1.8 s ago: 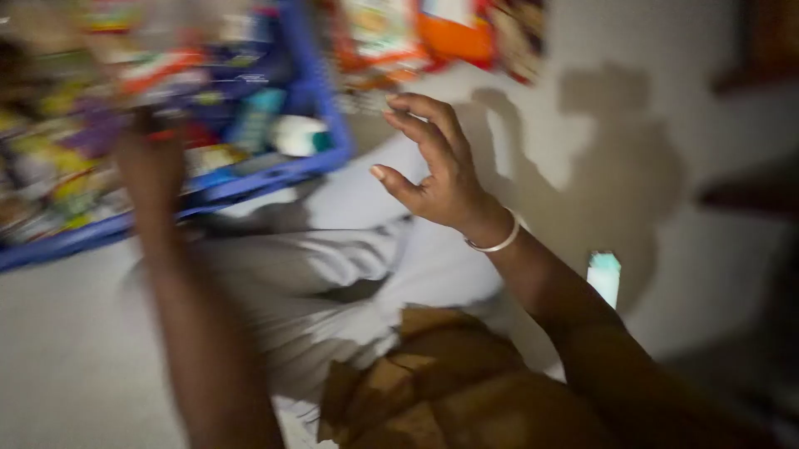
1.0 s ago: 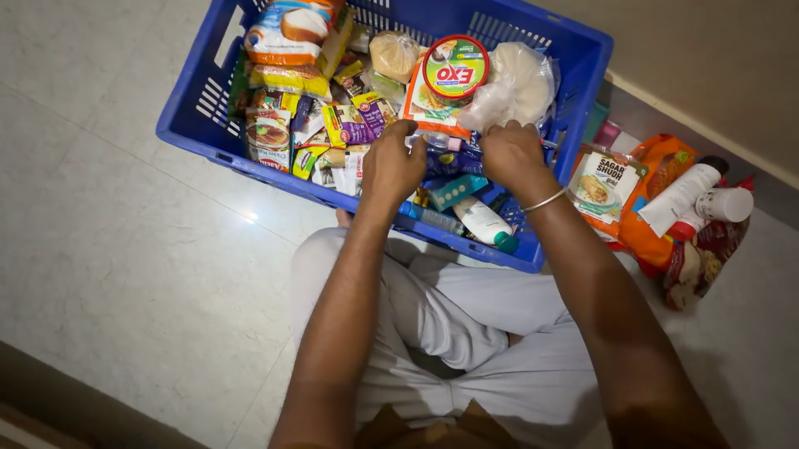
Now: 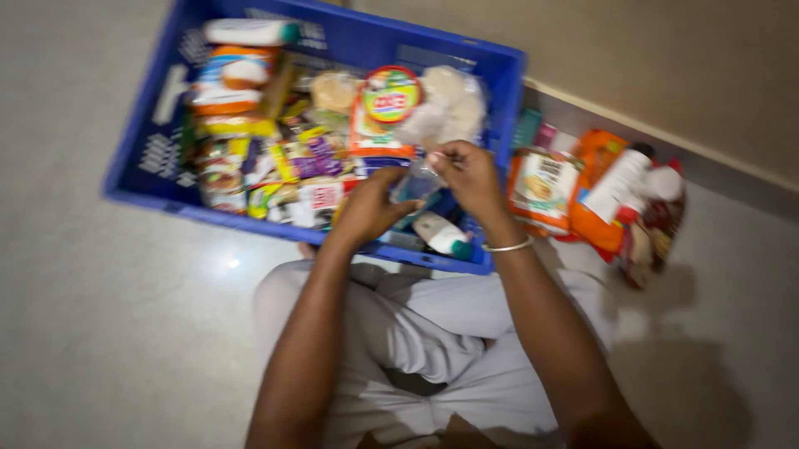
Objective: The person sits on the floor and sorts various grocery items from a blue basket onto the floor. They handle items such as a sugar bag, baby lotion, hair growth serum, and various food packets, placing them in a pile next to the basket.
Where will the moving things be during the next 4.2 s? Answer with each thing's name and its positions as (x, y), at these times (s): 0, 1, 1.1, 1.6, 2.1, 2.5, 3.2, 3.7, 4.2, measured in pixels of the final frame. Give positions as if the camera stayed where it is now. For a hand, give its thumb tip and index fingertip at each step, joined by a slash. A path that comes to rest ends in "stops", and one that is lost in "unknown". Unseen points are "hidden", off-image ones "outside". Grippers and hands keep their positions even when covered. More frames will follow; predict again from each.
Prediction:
small clear bottle with pink cap: (419, 180) (586, 193) (588, 193) (642, 258) (685, 218) stops
blue plastic basket: (322, 131) (322, 131) (322, 131) (322, 131) (322, 131) (322, 131) (299, 109) (300, 108) (328, 132)
left hand: (419, 205)/(405, 171) (429, 190)/(420, 177) (429, 191)/(422, 178) (429, 187)/(419, 177) (417, 184)/(410, 179) (426, 188)/(412, 179) (418, 182)/(404, 174) (467, 253)/(441, 230) (467, 244)/(453, 234)
right hand: (433, 158)/(433, 157) (599, 160)/(606, 166) (604, 163)/(610, 170) (699, 242)/(671, 243) (673, 346)/(675, 351) outside outside (611, 316)/(622, 314) (465, 229)/(468, 227)

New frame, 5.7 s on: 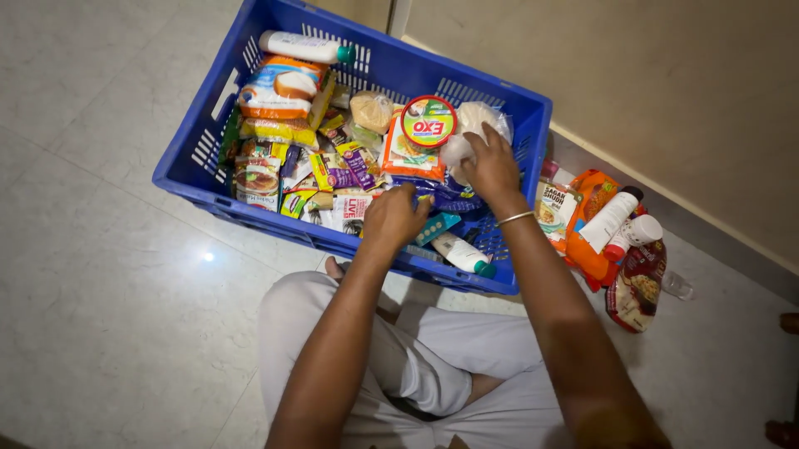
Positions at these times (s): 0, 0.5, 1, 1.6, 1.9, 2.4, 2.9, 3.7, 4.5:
clear plastic bag of pale grain: (478, 133) (530, 161) (649, 255) (541, 272) (539, 274) (573, 284) stops
round Exo dishwash tub: (428, 121) (428, 121) (428, 121) (428, 121) (428, 121) (428, 121) (429, 126) (423, 122) (377, 124)
orange and white food packet: (413, 151) (413, 151) (413, 151) (413, 151) (413, 151) (413, 151) (416, 156) (411, 155) (355, 156)
left hand: (430, 199)/(413, 196) (431, 192)/(414, 187) (426, 192)/(411, 189) (428, 194)/(411, 189) (428, 194)/(411, 191) (428, 198)/(412, 194) (427, 198)/(414, 195) (438, 197)/(423, 195) (429, 178)/(417, 186)
right hand: (464, 160)/(471, 133) (620, 146)/(608, 145) (781, 245)/(765, 235) (579, 258)/(568, 252) (605, 252)/(606, 243) (520, 213)/(516, 206) (445, 147)/(457, 146) (418, 133)/(423, 131) (379, 141)/(378, 133)

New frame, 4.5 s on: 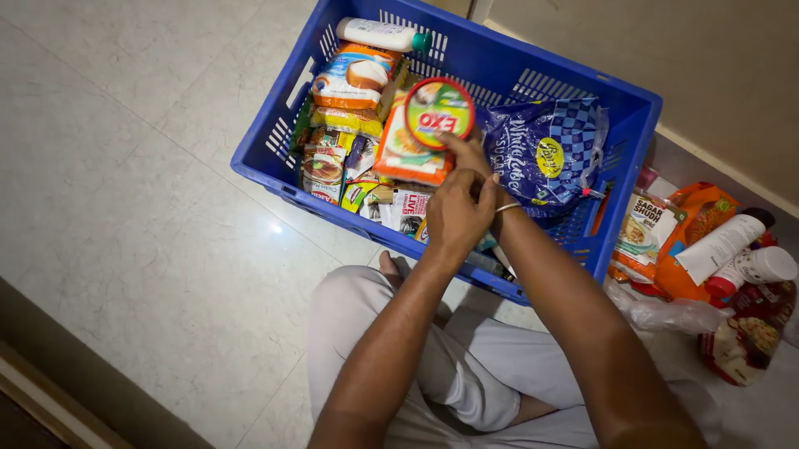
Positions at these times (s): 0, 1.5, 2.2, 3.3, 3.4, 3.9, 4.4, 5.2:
round Exo dishwash tub: (439, 114) (400, 117) stops
blue sugar bag: (543, 156) (524, 154) (512, 153) outside outside outside outside outside
left hand: (493, 178)/(478, 186) (488, 174)/(477, 182) (479, 173)/(470, 181) (472, 166)/(459, 170) (473, 167)/(461, 172) (470, 166)/(463, 169) (476, 166)/(466, 173) (485, 170)/(472, 177)
right hand: (440, 133)/(439, 123) (548, 156)/(582, 134) (550, 147)/(567, 150) unknown

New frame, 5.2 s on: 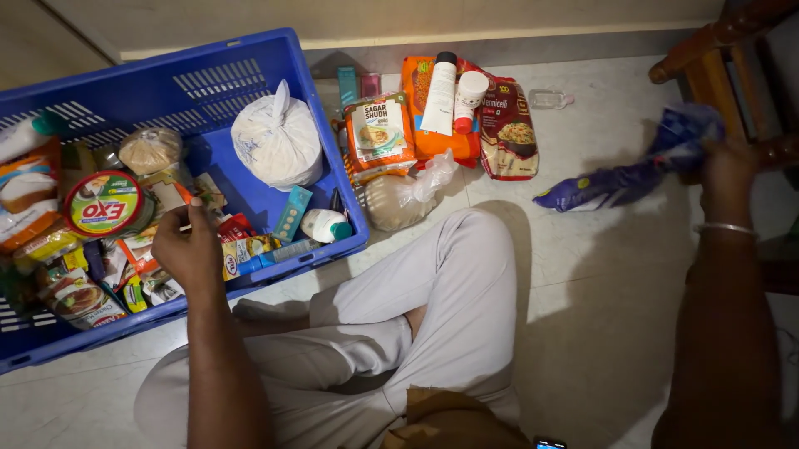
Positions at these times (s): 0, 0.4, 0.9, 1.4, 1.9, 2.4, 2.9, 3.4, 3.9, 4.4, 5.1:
clear plastic bag of pale grain: (402, 200) (402, 200) (402, 200) (402, 200) (402, 200) (402, 200) (402, 200) (428, 181) (427, 197) stops
blue sugar bag: (637, 168) (579, 121) (546, 112) stops
orange Sagar Shudh packet: (380, 133) (380, 133) (380, 133) (380, 133) (389, 130) (417, 122) (473, 119) (467, 127) stops
knotted white plastic bag with blue print: (277, 140) (277, 140) (277, 140) (277, 140) (277, 140) (277, 140) (277, 140) (277, 140) (277, 140) (265, 152) (261, 157)
left hand: (194, 200)/(199, 211) (193, 201)/(198, 213) (222, 205)/(215, 209) (254, 212)/(241, 211) (352, 234)/(324, 247) (351, 235)/(323, 248) (348, 233)/(320, 249) (349, 229)/(321, 246) (228, 227)/(211, 225) (220, 224)/(210, 227) (230, 224)/(219, 227)
right hand: (701, 141)/(701, 142) (623, 77)/(630, 71) (442, 124)/(448, 93) (366, 140)/(366, 119) (353, 171)/(339, 133) (382, 163)/(376, 149) (429, 157)/(426, 141) (394, 205)/(386, 201) (333, 168)/(331, 154) (269, 139)/(258, 118) (253, 128)/(265, 124)

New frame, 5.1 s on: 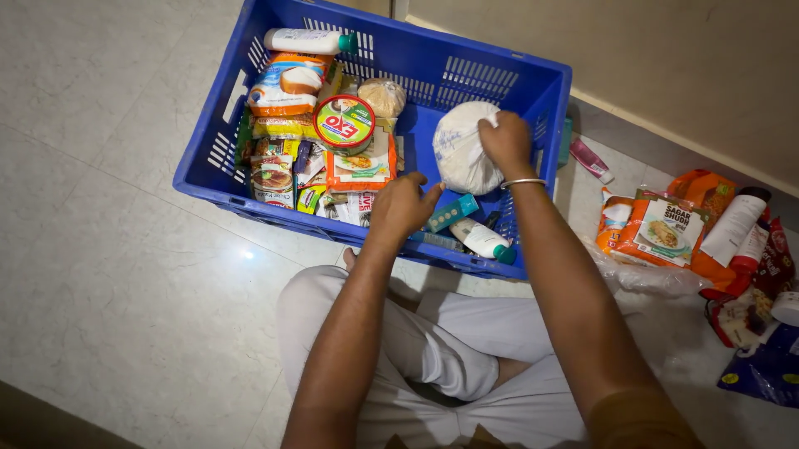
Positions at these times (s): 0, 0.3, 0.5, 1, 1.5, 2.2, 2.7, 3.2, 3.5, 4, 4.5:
knotted white plastic bag with blue print: (469, 147) (484, 120) (559, 120) outside (709, 348) (693, 318) (686, 319) stops
white baby lotion bottle with green cap: (483, 241) (483, 241) (483, 241) (483, 241) (483, 241) (483, 241) (483, 241) (470, 229) (465, 231) (473, 206) (494, 179)
left hand: (443, 187)/(424, 183) (443, 184)/(423, 181) (443, 185)/(422, 185) (438, 182)/(421, 177) (437, 182)/(417, 177) (435, 183)/(417, 180) (441, 184)/(421, 182) (445, 190)/(425, 182) (446, 193)/(427, 184) (455, 191)/(438, 171) (469, 194)/(464, 183)
right hand: (486, 122)/(493, 124) (546, 112)/(542, 109) (647, 127)/(644, 109) outside (771, 370)/(774, 363) (752, 332)/(757, 324) (743, 267)/(741, 267) (480, 247)/(480, 224) (475, 253)/(476, 226) (494, 215)/(495, 198) (530, 195)/(529, 176)

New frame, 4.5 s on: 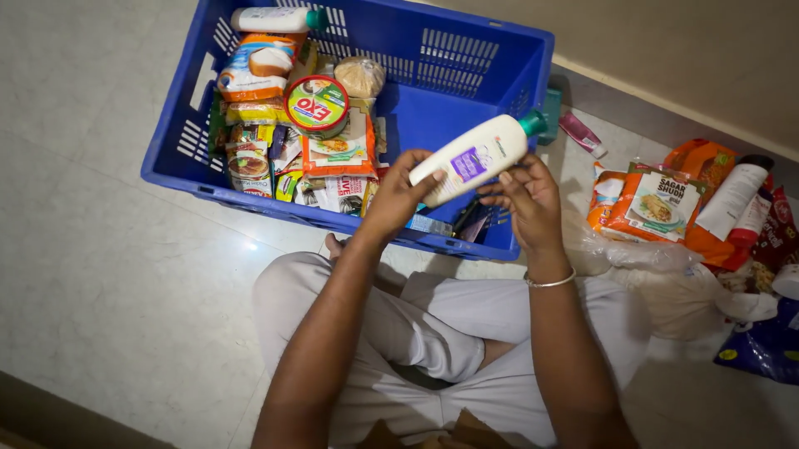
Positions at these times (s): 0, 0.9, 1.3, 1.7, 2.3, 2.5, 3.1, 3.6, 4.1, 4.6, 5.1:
white baby lotion bottle with green cap: (474, 160) (461, 154) (460, 153) (461, 154) (462, 153) (462, 154) (465, 154) (547, 127) (662, 166) (666, 153) (666, 153)
left hand: (443, 176)/(439, 165) (446, 179)/(459, 175) (442, 175)/(457, 172) (441, 175)/(456, 173) (442, 176)/(455, 172) (441, 176)/(455, 170) (449, 184)/(459, 163) (446, 180)/(453, 168) (438, 168)/(445, 165) (435, 162)/(440, 162) (391, 142)/(398, 146)
right hand: (506, 175)/(505, 155) (476, 188)/(473, 164) (478, 184)/(474, 162) (479, 184)/(474, 161) (478, 184)/(475, 160) (477, 185)/(475, 160) (466, 189)/(475, 155) (568, 152)/(561, 136) (658, 167)/(656, 165) (687, 165)/(717, 163) (437, 201)/(431, 181)

